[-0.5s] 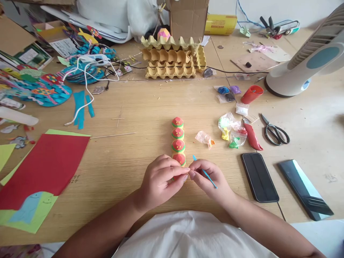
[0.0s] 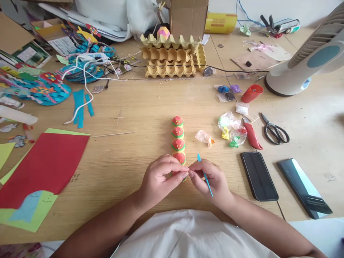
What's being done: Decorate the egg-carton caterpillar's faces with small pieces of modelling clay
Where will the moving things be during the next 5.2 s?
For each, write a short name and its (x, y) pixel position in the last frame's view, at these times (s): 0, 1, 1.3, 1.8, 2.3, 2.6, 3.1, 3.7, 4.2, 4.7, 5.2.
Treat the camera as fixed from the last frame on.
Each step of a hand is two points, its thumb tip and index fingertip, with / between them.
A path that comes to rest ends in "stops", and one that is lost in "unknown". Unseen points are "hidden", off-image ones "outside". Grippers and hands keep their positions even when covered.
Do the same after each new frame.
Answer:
red and green egg-carton caterpillar: (178, 145) (178, 145) (178, 145) (178, 145) (178, 145) (178, 145) (178, 137) (181, 132) stops
thin blue sculpting tool: (205, 176) (207, 169) (208, 168) (208, 164) (206, 166) (201, 170) (205, 160) (199, 147) stops
left hand: (186, 171)/(190, 172) (181, 166)/(181, 168) (179, 163)/(182, 164) (178, 161)/(179, 163) (177, 174)/(175, 177) (168, 182)/(168, 183) (176, 169)/(172, 171) (176, 160)/(179, 162) (176, 164)/(179, 162) stops
right hand: (188, 171)/(188, 176) (192, 166)/(192, 173) (192, 165)/(193, 172) (192, 160)/(192, 166) (191, 163)/(192, 169) (186, 171)/(189, 177) (194, 156)/(194, 162) (201, 145)/(202, 150) stops

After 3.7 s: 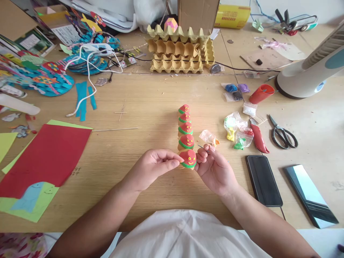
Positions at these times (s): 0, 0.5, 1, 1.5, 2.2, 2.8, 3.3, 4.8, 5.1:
thin blue sculpting tool: (204, 148) (205, 149) (203, 150) (204, 150) (203, 150) (203, 151) (201, 151) (198, 184) (194, 186)
left hand: (180, 161)/(183, 162) (180, 164)/(184, 163) (179, 164)/(182, 165) (179, 163)/(182, 164) (177, 164)/(182, 165) (179, 162)/(178, 165) (180, 163)/(179, 165) (182, 153)/(189, 160) (183, 155)/(192, 163)
right hand: (206, 145)/(207, 151) (209, 146)/(208, 151) (206, 146)/(206, 153) (206, 147)/(207, 152) (207, 148)/(207, 152) (207, 149)/(207, 154) (206, 149)/(204, 154) (186, 179)/(178, 178) (187, 180)/(176, 175)

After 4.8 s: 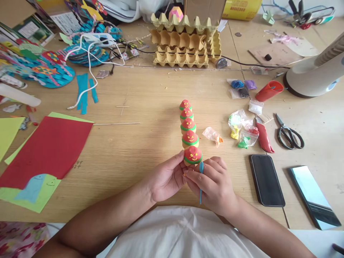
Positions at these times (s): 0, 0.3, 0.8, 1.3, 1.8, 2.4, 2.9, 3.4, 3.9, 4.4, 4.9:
thin blue sculpting tool: (201, 182) (196, 184) (218, 173) (212, 185) (221, 175) (228, 166) (234, 166) (252, 177) (227, 174) (234, 176) (224, 183)
left hand: (185, 150)/(192, 157) (186, 153)/(195, 161) (183, 151)/(190, 155) (184, 154)/(191, 158) (185, 155)/(192, 157) (183, 153)/(190, 156) (183, 153)/(189, 155) (181, 151)/(186, 154) (181, 150)/(184, 154) (182, 152)/(188, 154) (184, 156)/(191, 160)
right hand: (188, 177)/(181, 176) (189, 178)/(179, 172) (213, 175)/(210, 175) (198, 175)/(194, 177) (203, 167)/(209, 174) (210, 165)/(215, 165) (226, 165)/(218, 166) (237, 170)/(231, 164) (212, 172)/(203, 170) (209, 169)/(208, 168) (204, 176)/(210, 181)

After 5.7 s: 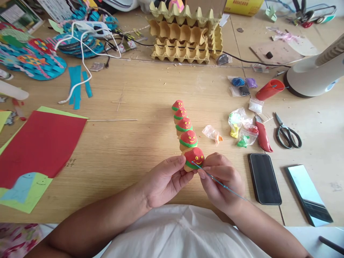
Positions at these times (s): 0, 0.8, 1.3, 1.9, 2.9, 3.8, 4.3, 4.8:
thin blue sculpting tool: (221, 184) (221, 180) (224, 176) stops
right hand: (199, 171)/(204, 176) (202, 171)/(206, 176) (206, 168)/(210, 172) stops

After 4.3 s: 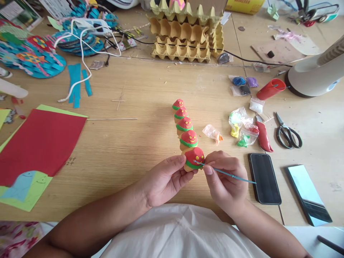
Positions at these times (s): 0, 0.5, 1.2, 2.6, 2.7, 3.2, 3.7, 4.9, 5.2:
thin blue sculpting tool: (225, 173) (225, 173) (223, 172) (225, 174) (223, 173) (223, 173) (224, 172) (215, 154) (210, 155)
left hand: (185, 155)/(194, 156) (185, 154)/(194, 155) (186, 155)/(195, 156) (186, 155)/(194, 156) (186, 155)/(194, 156) (185, 155)/(195, 156) (185, 155)/(195, 155) (182, 147)/(185, 148) (184, 147)/(186, 149)
right hand: (204, 166)/(211, 171) (205, 166)/(210, 172) (204, 165)/(210, 171) (205, 167)/(210, 172) (204, 167)/(209, 172) (202, 167)/(208, 171) (203, 167)/(209, 170) (193, 163)/(199, 142) (189, 161)/(194, 144)

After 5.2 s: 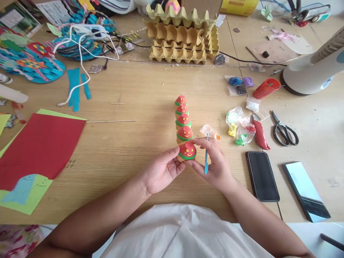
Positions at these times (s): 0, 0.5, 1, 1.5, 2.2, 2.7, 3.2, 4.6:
thin blue sculpting tool: (207, 154) (192, 153) (197, 178) (190, 182) (208, 179) (213, 176) (213, 175) (211, 172)
tiny piece of orange clay: hidden hidden hidden hidden (187, 172) (193, 175) stops
left hand: (181, 147)/(184, 148) (151, 133)/(155, 142) (149, 136)/(181, 136) (158, 143)/(189, 143) (181, 167)/(189, 164) (188, 174)/(195, 174) (189, 175)/(192, 177) (189, 176)/(194, 177)
right hand: (187, 160)/(191, 143) (183, 156)/(181, 149) (182, 174)/(178, 171) (175, 176)/(174, 173) (190, 172)/(188, 172) (192, 176)/(192, 177) stops

